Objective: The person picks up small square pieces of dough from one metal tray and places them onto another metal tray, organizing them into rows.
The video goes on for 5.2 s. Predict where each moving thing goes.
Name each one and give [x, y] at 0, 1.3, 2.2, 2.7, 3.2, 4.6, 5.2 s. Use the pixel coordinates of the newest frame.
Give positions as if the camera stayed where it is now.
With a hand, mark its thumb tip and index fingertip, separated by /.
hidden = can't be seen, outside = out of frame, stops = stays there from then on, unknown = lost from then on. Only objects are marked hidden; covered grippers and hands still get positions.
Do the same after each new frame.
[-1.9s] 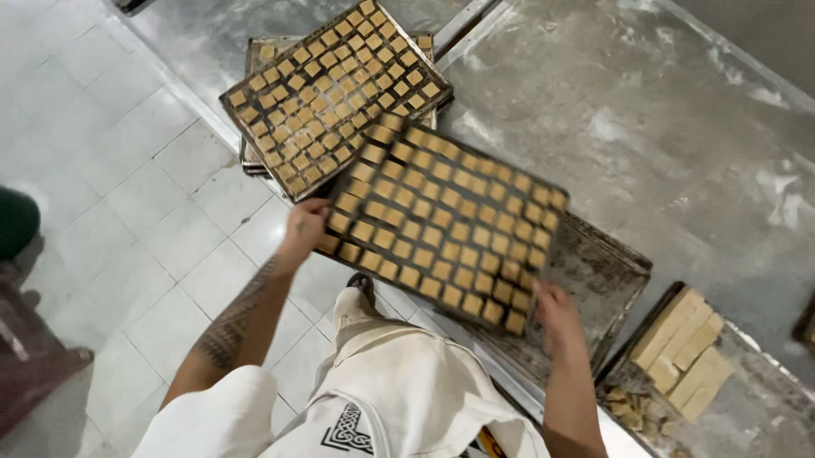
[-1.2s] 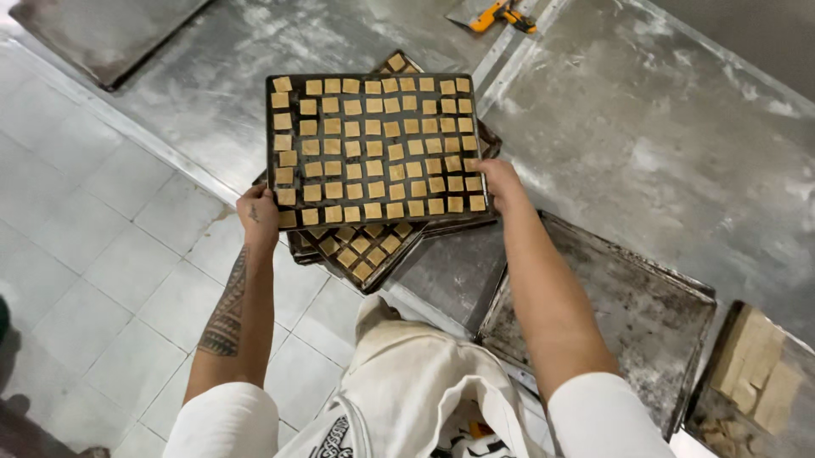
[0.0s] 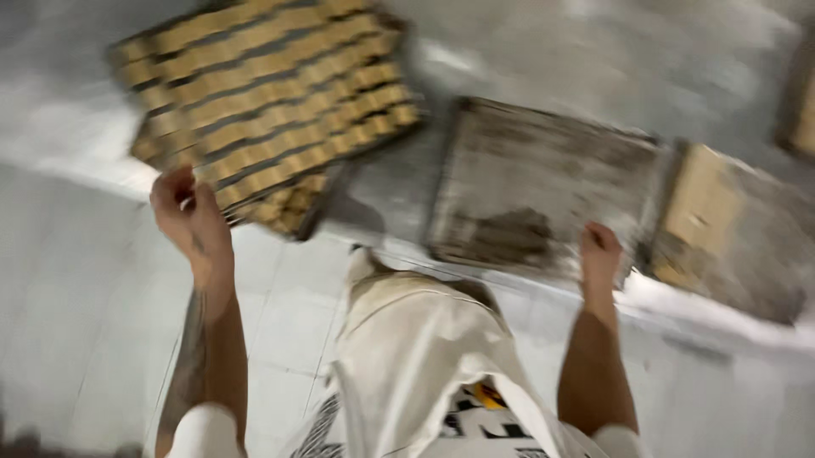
small stack of dough squares: hidden [697, 202] [690, 173] [698, 170] [664, 152] [579, 154] [579, 154]
left hand: [210, 193]/[200, 178] [497, 188]/[483, 165] [519, 246]/[509, 234] [520, 239]/[512, 232] [455, 234]/[447, 227] [502, 189]/[511, 175] [540, 243]/[536, 237]
right hand: [586, 228]/[589, 221] [705, 209]/[718, 190] [696, 178]/[691, 168] [705, 175]/[713, 163] [674, 158]/[683, 142] [528, 206]/[538, 188] [580, 243]/[588, 236]

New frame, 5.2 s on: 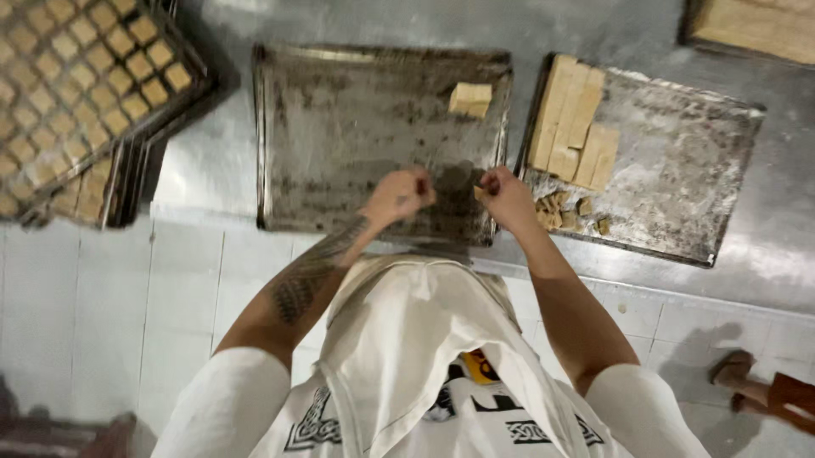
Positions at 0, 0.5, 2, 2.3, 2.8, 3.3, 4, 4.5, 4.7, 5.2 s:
small stack of dough squares: [604, 140] [604, 140] [618, 107] [616, 105] [618, 107] [650, 95] [425, 153] [444, 169] [443, 161] [443, 161]
dough square: [428, 196] [443, 219] [448, 225] stops
dough square: [480, 192] [465, 218] [469, 224] stops
left hand: [429, 201]/[426, 195] [448, 224]/[450, 206] [430, 223]/[422, 210] [431, 225]/[425, 213] [432, 227]/[425, 216] [427, 227]/[421, 217] [404, 160]/[414, 141] [439, 178]/[432, 169] [450, 199]/[449, 190] [445, 203]/[450, 185]
right hand: [478, 194]/[487, 185] [482, 228]/[476, 207] [612, 121]/[614, 100] [608, 114]/[608, 99] [609, 117]/[610, 104] [641, 90]/[643, 83] [439, 157]/[439, 148] [462, 179]/[468, 171] [479, 195]/[478, 182] [481, 206]/[474, 184]

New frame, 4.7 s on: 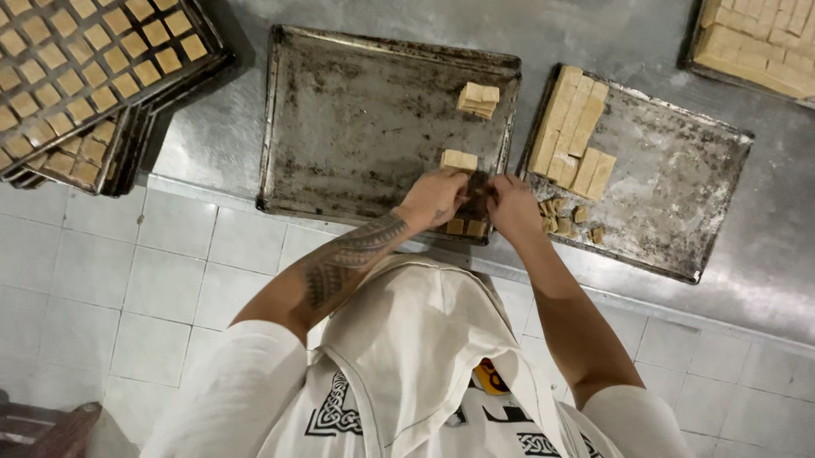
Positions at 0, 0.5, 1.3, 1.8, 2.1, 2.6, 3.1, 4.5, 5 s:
small stack of dough squares: [458, 162] [458, 162] [445, 140] [432, 140] [432, 127] [432, 127] [425, 136] hidden hidden
dough square: [458, 201] [458, 199] [439, 199] stops
dough square: [486, 197] [479, 199] [460, 201] stops
left hand: [460, 197]/[460, 188] [453, 200]/[460, 183] [441, 150]/[440, 121] [431, 134]/[419, 131] [455, 169]/[448, 166] [444, 170]/[450, 148] [408, 137]/[407, 133] [394, 133]/[401, 123] [447, 118]/[448, 117]
right hand: [489, 197]/[490, 184] [488, 208]/[485, 185] [463, 154]/[454, 129] [447, 128]/[450, 123] [473, 166]/[473, 160] [478, 175]/[476, 148] [439, 133]/[437, 124] [433, 138]/[423, 115] [482, 115]/[483, 106]

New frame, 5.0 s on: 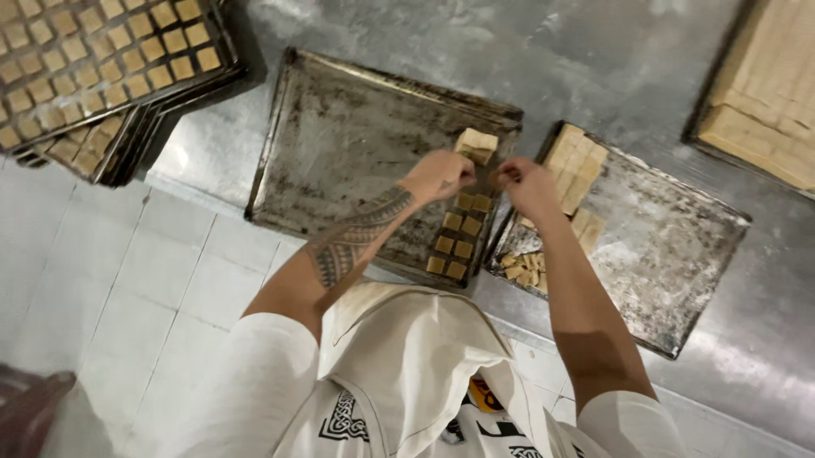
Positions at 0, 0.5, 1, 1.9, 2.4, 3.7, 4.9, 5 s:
small stack of dough squares: [476, 145] [476, 145] [476, 145] [476, 145] [476, 145] [477, 140] [480, 127] [480, 127]
dough square: hidden hidden hidden [422, 173] [402, 177] [398, 246] stops
dough square: hidden hidden hidden [436, 177] [438, 175] [420, 252] stops
dough square: hidden hidden hidden hidden hidden hidden [442, 212] [429, 224]
left hand: [465, 172]/[465, 170] [455, 177]/[467, 160] [461, 203]/[472, 181] [406, 169]/[417, 155] [398, 172]/[401, 164] [442, 174]/[442, 151] [417, 214]/[418, 211] [408, 230]/[403, 221]
right hand: [499, 175]/[501, 166] [493, 189]/[494, 167] [494, 214]/[501, 193] [447, 184]/[448, 168] [434, 188]/[439, 170] [487, 160]/[498, 137] [439, 211]/[439, 199] [432, 228]/[429, 211]

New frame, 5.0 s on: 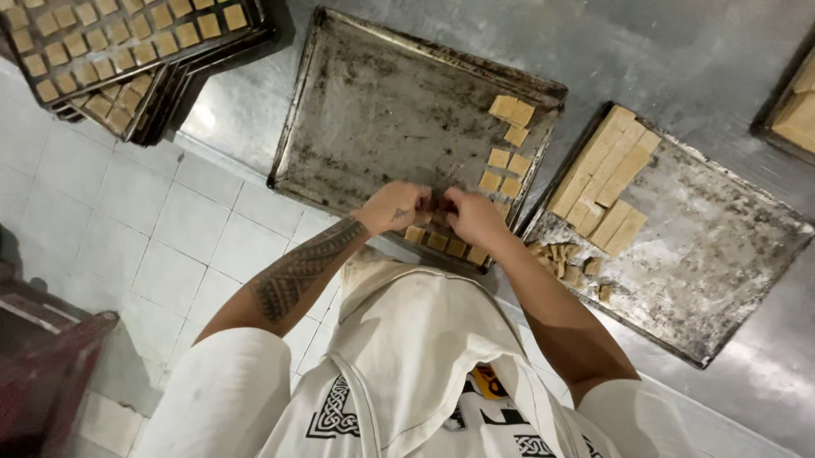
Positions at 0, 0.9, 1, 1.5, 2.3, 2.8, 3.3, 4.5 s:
left hand: [424, 217]/[419, 208] [472, 157]/[470, 144] [482, 143]/[481, 131] [503, 117]/[512, 99] [456, 145]/[451, 140] [420, 192]/[427, 165] [449, 166]/[453, 142] [444, 156]/[434, 154]
right hand: [450, 218]/[448, 200] [520, 151]/[534, 141] [519, 150]/[532, 140] [523, 144]/[534, 132] [493, 160]/[503, 159] [452, 199]/[460, 180] [490, 161]/[504, 147] [481, 162]/[484, 154]

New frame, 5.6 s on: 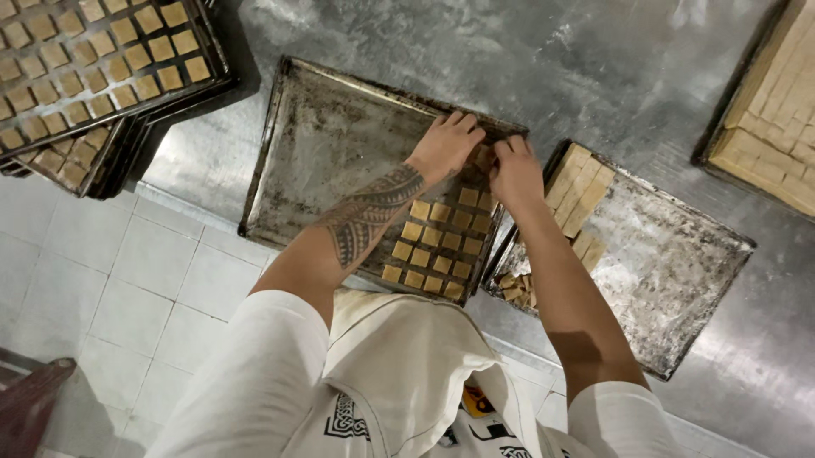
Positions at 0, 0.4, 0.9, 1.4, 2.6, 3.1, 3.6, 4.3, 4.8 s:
left hand: [462, 154]/[477, 136] [475, 148]/[476, 145] [429, 178]/[432, 169] [438, 175]/[439, 150] [452, 159]/[462, 140] [473, 150]/[483, 137] [466, 161]/[484, 147] [457, 168]/[473, 148] [502, 197]/[504, 173]
right hand: [496, 169]/[497, 153] [490, 166]/[500, 161] [455, 185]/[457, 173] [473, 176]/[481, 161] [518, 177]/[526, 163] [508, 164]/[509, 151] [506, 187]/[506, 169] [496, 183]/[499, 160] [644, 243]/[655, 237]

